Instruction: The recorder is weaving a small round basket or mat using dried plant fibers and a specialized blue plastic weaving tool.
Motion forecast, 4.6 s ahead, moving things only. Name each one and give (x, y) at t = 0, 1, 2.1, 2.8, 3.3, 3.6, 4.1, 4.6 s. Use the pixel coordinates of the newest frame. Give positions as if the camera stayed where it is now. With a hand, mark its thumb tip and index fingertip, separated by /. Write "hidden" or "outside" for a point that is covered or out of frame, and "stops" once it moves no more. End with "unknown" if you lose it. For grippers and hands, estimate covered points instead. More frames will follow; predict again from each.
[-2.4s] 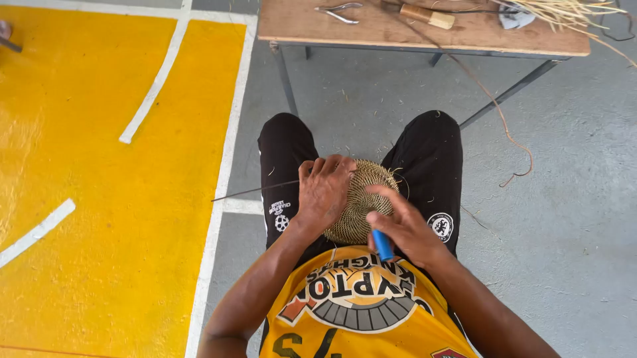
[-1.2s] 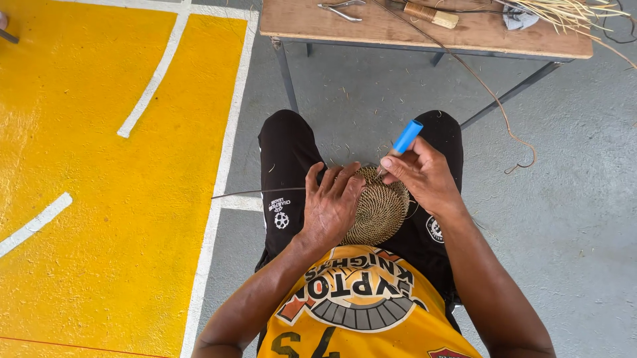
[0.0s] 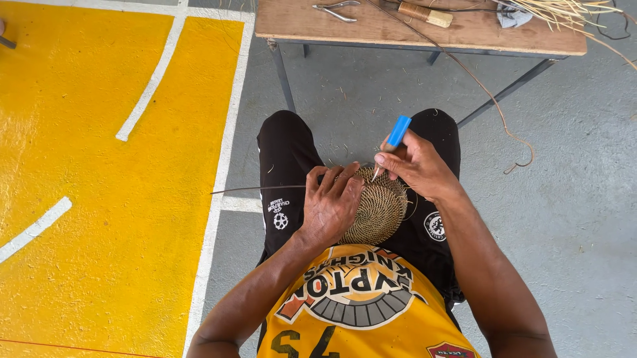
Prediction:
blue-handled weaving awl: (394, 138) (388, 142) (408, 134) (443, 10) (431, 18) (481, 8) outside (412, 8)
wooden-handled knife: (416, 12) (416, 12) (416, 12) (416, 12) (415, 16) outside outside outside
left hand: (358, 189)/(356, 179) (363, 188)/(360, 180) (355, 178)/(351, 174) (358, 180)/(352, 169) (340, 163)/(338, 157) (341, 80)/(339, 74) (379, 97)/(377, 94) (365, 102)/(363, 103)
right hand: (378, 157)/(383, 151) (373, 161)/(379, 156) (411, 132)/(401, 114) (413, 17)/(430, 13) (425, 33)/(432, 14) (452, 16)/(469, 8) (427, 8)/(438, 3) (405, 14)/(409, 1)

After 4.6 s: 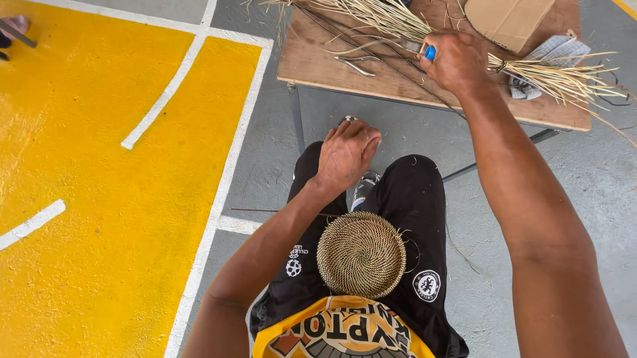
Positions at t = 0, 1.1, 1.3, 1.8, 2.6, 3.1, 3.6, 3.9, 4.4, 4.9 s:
blue-handled weaving awl: (429, 53) (426, 49) (424, 44) (427, 51) (458, 35) (429, 149) (439, 216) (430, 216) (449, 221) (447, 230)
wooden-handled knife: (418, 48) (418, 39) (416, 35) (416, 43) (450, 26) (419, 153) (421, 203) (422, 226) (423, 222) (417, 227)
single pale fiber strand: (358, 48) (379, 47) (378, 52) (371, 54) (273, 75) (348, 137) (323, 213) (322, 210) (330, 207) (339, 203)
left hand: (377, 141)/(374, 141) (356, 53)/(355, 61) (349, 56)/(348, 64) (331, 49)/(328, 56) (195, 104)/(202, 105) (371, 165)/(374, 146) (385, 192)/(389, 202) (380, 197)/(386, 205) (392, 207)/(393, 223) (397, 214)/(400, 232)
right hand: (421, 58)/(427, 46) (409, 51)/(414, 32) (410, 48)/(415, 32) (412, 53)/(419, 46) (441, 32)/(448, 28) (394, 162)/(392, 162) (416, 205)/(407, 205) (403, 212)/(406, 212) (414, 220)/(409, 194) (410, 229)/(411, 210)

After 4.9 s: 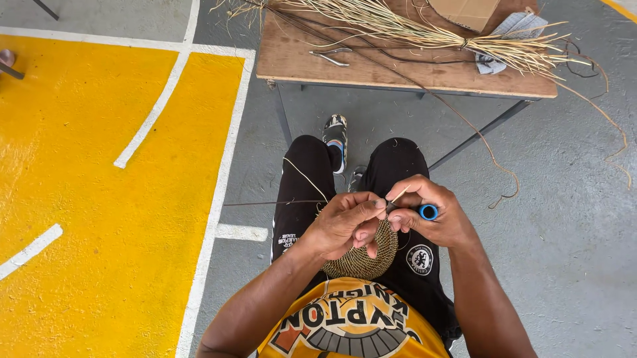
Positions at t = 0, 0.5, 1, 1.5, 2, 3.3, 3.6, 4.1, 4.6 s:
blue-handled weaving awl: (427, 212) (434, 210) (445, 204) (418, 203) (463, 184) (393, 34) (382, 139) (398, 191) (406, 197)
wooden-handled knife: (395, 210) (399, 208) (415, 201) (406, 235) (443, 212) (395, 53) stops
single pale fiber strand: (322, 196) (324, 196) (308, 222) (309, 221) (298, 220) (250, 208) (264, 212) (279, 173) (347, 107)
left hand: (377, 200)/(382, 217) (374, 203)/(380, 222) (373, 209)/(377, 224) (378, 202)/(380, 204) (358, 199)/(359, 208) (327, 183)/(325, 187) (340, 181)/(334, 183) (363, 180)/(352, 161) (350, 205)/(346, 198)
right hand: (393, 215)/(392, 197) (398, 213)/(398, 196) (409, 209)/(410, 194) (390, 203)/(386, 200) (428, 178)/(428, 166) (371, 48)/(383, 36) (359, 156)/(356, 148) (372, 199)/(365, 190) (376, 199)/(375, 194)

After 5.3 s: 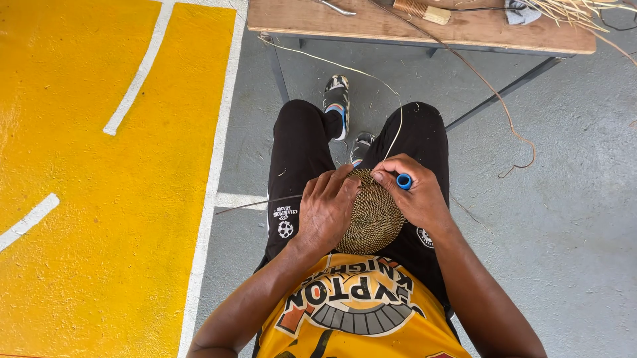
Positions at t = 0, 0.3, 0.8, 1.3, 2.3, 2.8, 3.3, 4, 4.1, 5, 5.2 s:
blue-handled weaving awl: (403, 181) (400, 182) (405, 180) (401, 178) (399, 173) (401, 175) (400, 175) (400, 174) (399, 175) (386, 215) (375, 208)
single pale fiber strand: (353, 71) (352, 72) (359, 75) (360, 86) (391, 105) (443, 122) (437, 149) (432, 151) (429, 154) (424, 119) (413, 92)
left hand: (352, 191)/(354, 179) (350, 192)/(359, 177) (352, 191)/(360, 177) (358, 188)/(360, 175) (359, 187)/(360, 176) (360, 187)/(362, 175) (359, 187)/(360, 175) (361, 187)/(364, 173) (361, 184)/(364, 173) (353, 172)/(350, 168) (355, 175)/(353, 170)
right hand: (374, 176)/(375, 171) (374, 178)/(373, 175) (377, 179)/(376, 176) (376, 179)/(378, 179) (373, 176)/(374, 176) (376, 178)/(379, 176) (375, 178)/(375, 176) (374, 178)/(374, 177) (372, 177)/(374, 176) (366, 201)/(371, 201) (361, 197)/(364, 187)

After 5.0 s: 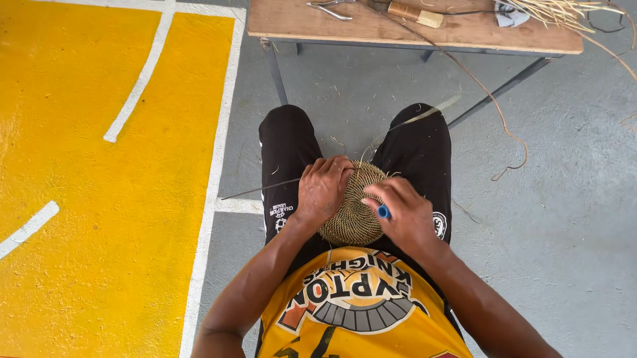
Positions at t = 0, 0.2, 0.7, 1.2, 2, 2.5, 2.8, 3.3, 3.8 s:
blue-handled weaving awl: (383, 212) (372, 205) (377, 308) (444, 210) (404, 170) (398, 171) (397, 170) (401, 191) (380, 216)
single pale fiber strand: (418, 117) (406, 91) (370, 133) (378, 136) (384, 148) (386, 142) (388, 142) (381, 158) (370, 174)
left hand: (350, 171)/(347, 167) (352, 173)/(350, 169) (354, 173)/(351, 172) (354, 175)/(354, 171) (354, 183)/(361, 171) (354, 183)/(362, 171) (359, 180)/(355, 173) stops
right hand: (364, 199)/(368, 198) (358, 195)/(361, 185) (346, 294)/(346, 284) (404, 198)/(420, 172) (378, 166)/(378, 159) (374, 170)/(372, 164) (370, 173)/(368, 167) (382, 177)/(386, 169) (372, 202)/(364, 195)

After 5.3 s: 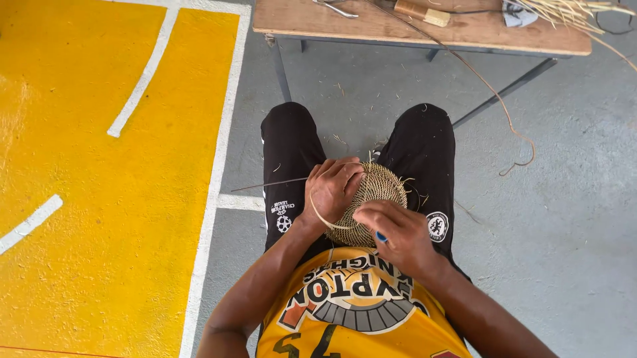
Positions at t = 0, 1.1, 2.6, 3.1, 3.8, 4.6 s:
blue-handled weaving awl: (381, 237) (411, 173) (402, 170) (399, 168) (407, 161) (468, 161)
single pale fiber strand: (322, 219) (372, 89) (398, 197) (399, 196) (417, 236) (422, 163)
left hand: (359, 175)/(357, 168) (356, 175)/(369, 162) (360, 179)/(360, 173) (360, 179)/(360, 172) stops
right hand: (363, 222)/(359, 218) (392, 158)/(395, 156) (378, 168)/(378, 160) (378, 172)/(377, 167) (381, 159)/(381, 153) (439, 134)/(453, 121)

